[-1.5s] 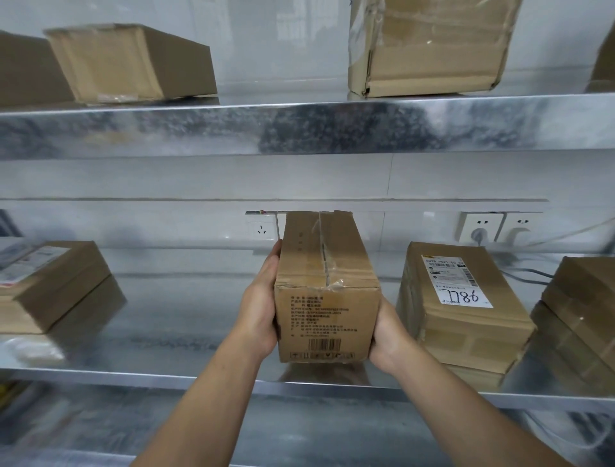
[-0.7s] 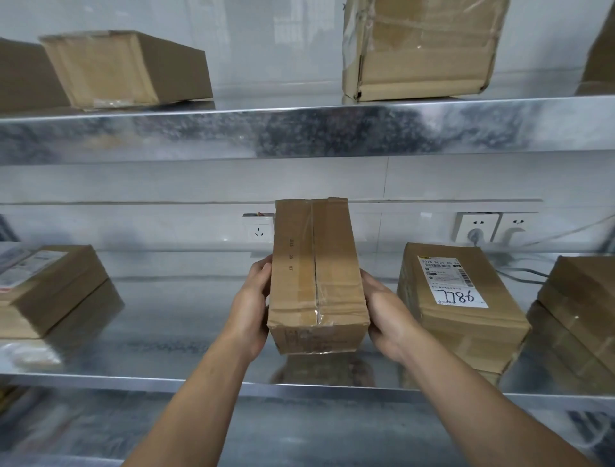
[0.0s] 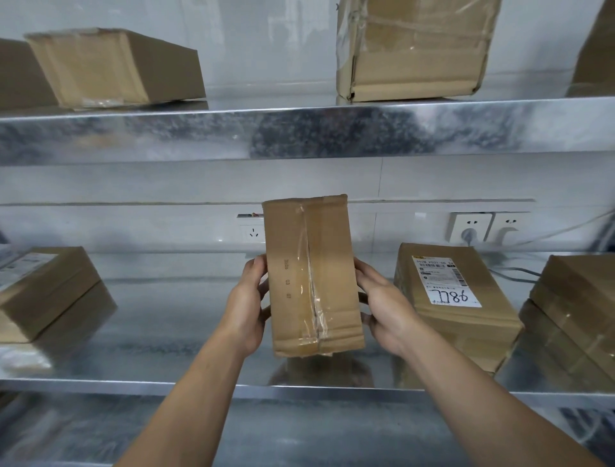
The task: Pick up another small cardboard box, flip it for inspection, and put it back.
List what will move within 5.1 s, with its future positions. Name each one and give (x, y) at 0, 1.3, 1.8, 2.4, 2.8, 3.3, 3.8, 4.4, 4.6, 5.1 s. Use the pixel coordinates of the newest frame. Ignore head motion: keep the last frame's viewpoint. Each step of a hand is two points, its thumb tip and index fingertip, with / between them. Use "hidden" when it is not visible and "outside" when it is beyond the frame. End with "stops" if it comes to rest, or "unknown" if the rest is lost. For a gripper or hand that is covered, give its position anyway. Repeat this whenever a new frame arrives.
printed cardboard box with red-marked label: (312, 276) (319, 282) (317, 278) (305, 288) (307, 289) (311, 288) (314, 290) (311, 296) (313, 299) (317, 304)
left hand: (263, 258)/(281, 260) (275, 268)/(284, 258) (274, 267)/(282, 255) (263, 248)/(279, 251) (261, 255)/(275, 258) (269, 262)/(279, 261) (268, 278)/(279, 291) (272, 277)/(287, 285) (279, 281)/(284, 283) (294, 295)/(299, 290)
right hand: (352, 270)/(342, 259) (360, 257)/(346, 258) (360, 252)/(346, 257) (358, 253)/(342, 256) (351, 250)/(338, 260) (342, 256)/(340, 266) (358, 275)/(349, 264) (359, 292)/(344, 277) (357, 289)/(341, 294) (338, 289)/(334, 296)

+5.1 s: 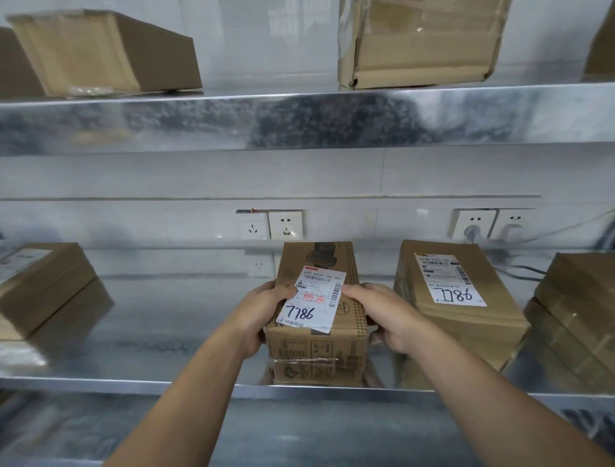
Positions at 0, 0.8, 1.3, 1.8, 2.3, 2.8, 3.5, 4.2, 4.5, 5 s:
printed cardboard box with red-marked label: (317, 301) (317, 298) (313, 284) (314, 288) (317, 289) (321, 271) (320, 310) (319, 308) (322, 306) (304, 307)
left hand: (293, 293)/(298, 287) (291, 296)/(295, 286) (271, 243)/(278, 257) (276, 237)/(284, 250) (282, 251)/(283, 260) (279, 235)/(289, 247) (279, 301)/(290, 299) (294, 304)/(286, 300) (293, 292)/(293, 300) (259, 289)/(282, 295)
right hand: (339, 287)/(335, 294) (334, 287)/(329, 292) (368, 220)/(355, 237) (338, 231)/(333, 252) (345, 247)/(340, 256) (354, 225)/(346, 241) (342, 283)/(343, 286) (335, 295)/(344, 289) (339, 293)/(346, 288) (346, 294)/(338, 289)

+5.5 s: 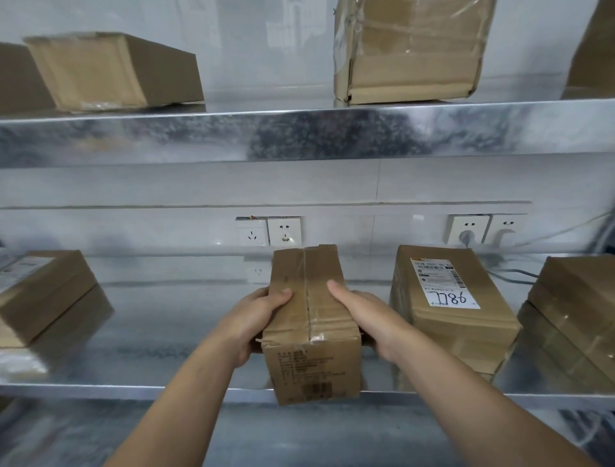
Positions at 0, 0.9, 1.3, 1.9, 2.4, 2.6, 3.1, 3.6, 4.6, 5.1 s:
printed cardboard box with red-marked label: (310, 323) (314, 290) (306, 278) (317, 298) (317, 285) (313, 267) (318, 308) (319, 309) (302, 304) (307, 300)
left hand: (291, 288)/(293, 292) (290, 276)/(286, 266) (244, 237)/(275, 253) (283, 253)/(289, 268) (286, 257)/(286, 264) (274, 263)/(291, 253) (285, 263)/(296, 280) (293, 307)/(292, 301) (272, 295)/(269, 276) (284, 260)/(271, 237)
right hand: (322, 276)/(322, 297) (327, 279)/(326, 275) (364, 235)/(339, 261) (339, 245)/(336, 272) (339, 254)/(330, 276) (366, 233)/(344, 258) (350, 265)/(340, 277) (331, 296)/(329, 287) (345, 302)/(331, 302) (367, 268)/(361, 268)

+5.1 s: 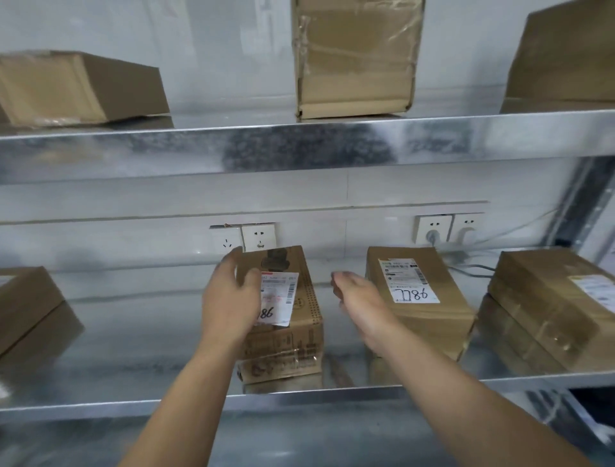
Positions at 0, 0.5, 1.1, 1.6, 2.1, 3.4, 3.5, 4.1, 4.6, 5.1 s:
plain cardboard box with yellow-marked label: (417, 304) (417, 304) (425, 305) (426, 306) (429, 275) (434, 278) (431, 273) (435, 284) (434, 295) (432, 297)
left hand: (253, 266)/(240, 244) (370, 262)/(352, 256) (388, 274)/(415, 287) (390, 274)/(417, 288) (375, 258)/(394, 273) (376, 259)/(389, 261) (369, 252)/(383, 259) (386, 257)/(403, 253) (386, 267)/(399, 261) (389, 270)/(396, 259)
right hand: (334, 270)/(330, 271) (453, 254)/(442, 254) (463, 268)/(428, 296) (473, 273)/(433, 296) (485, 251)/(459, 264) (480, 260)/(459, 273) (476, 259)/(459, 268) (472, 248)/(447, 264) (469, 260)/(448, 270) (465, 269)/(447, 278)

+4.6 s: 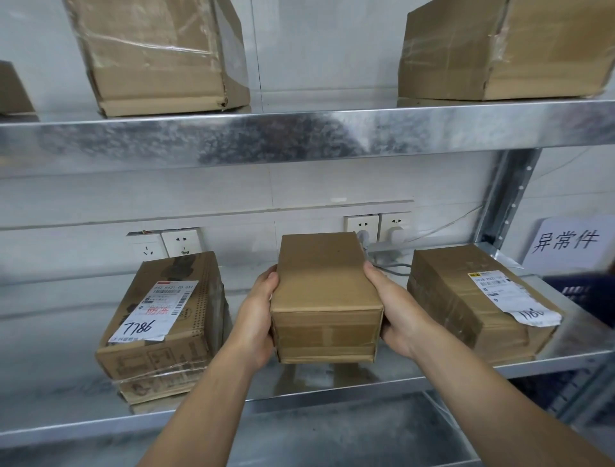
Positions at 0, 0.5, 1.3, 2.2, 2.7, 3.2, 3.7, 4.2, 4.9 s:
plain cardboard box with yellow-marked label: (325, 299) (324, 301) (319, 287) (321, 287) (315, 293) (317, 297) (317, 280) (317, 291) (332, 310)
left hand: (276, 272)/(291, 265) (278, 274)/(288, 263) (258, 265)/(294, 273) (278, 266)/(289, 256) (271, 257)/(285, 260) (275, 266)/(295, 269) (259, 249)/(281, 249) (280, 264)/(283, 263) (290, 290)/(298, 285)
right hand: (361, 262)/(345, 272) (359, 270)/(345, 280) (365, 286)/(358, 267) (352, 281)/(334, 279) (351, 275)/(340, 268) (356, 271)/(343, 274) (364, 255)/(345, 261) (365, 253)/(341, 279) (369, 290)/(355, 294)

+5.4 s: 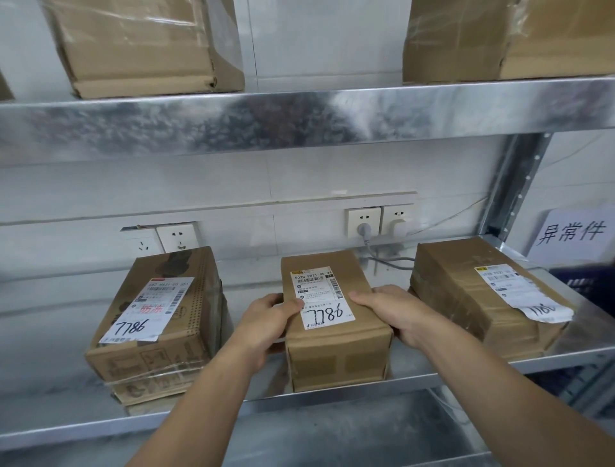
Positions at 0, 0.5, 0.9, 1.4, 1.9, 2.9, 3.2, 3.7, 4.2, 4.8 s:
plain cardboard box with yellow-marked label: (335, 320) (336, 318) (331, 289) (335, 299) (334, 299) (333, 309) (334, 319) (335, 320) (338, 319) (324, 304)
left hand: (300, 299)/(301, 298) (301, 303)/(304, 297) (289, 279)/(289, 270) (294, 244)/(295, 269) (301, 260)/(292, 269) (290, 270)/(295, 286) (304, 301)/(298, 306) (308, 302)/(297, 307) (293, 289)/(295, 301) (270, 291)/(292, 296)
right hand: (344, 295)/(348, 309) (346, 297)/(349, 306) (387, 224)/(365, 249) (359, 245)/(354, 262) (358, 255)/(352, 261) (360, 271)/(355, 273) (354, 298)/(353, 291) (341, 291)/(351, 287) (347, 290)/(354, 285) (360, 289)/(353, 272)

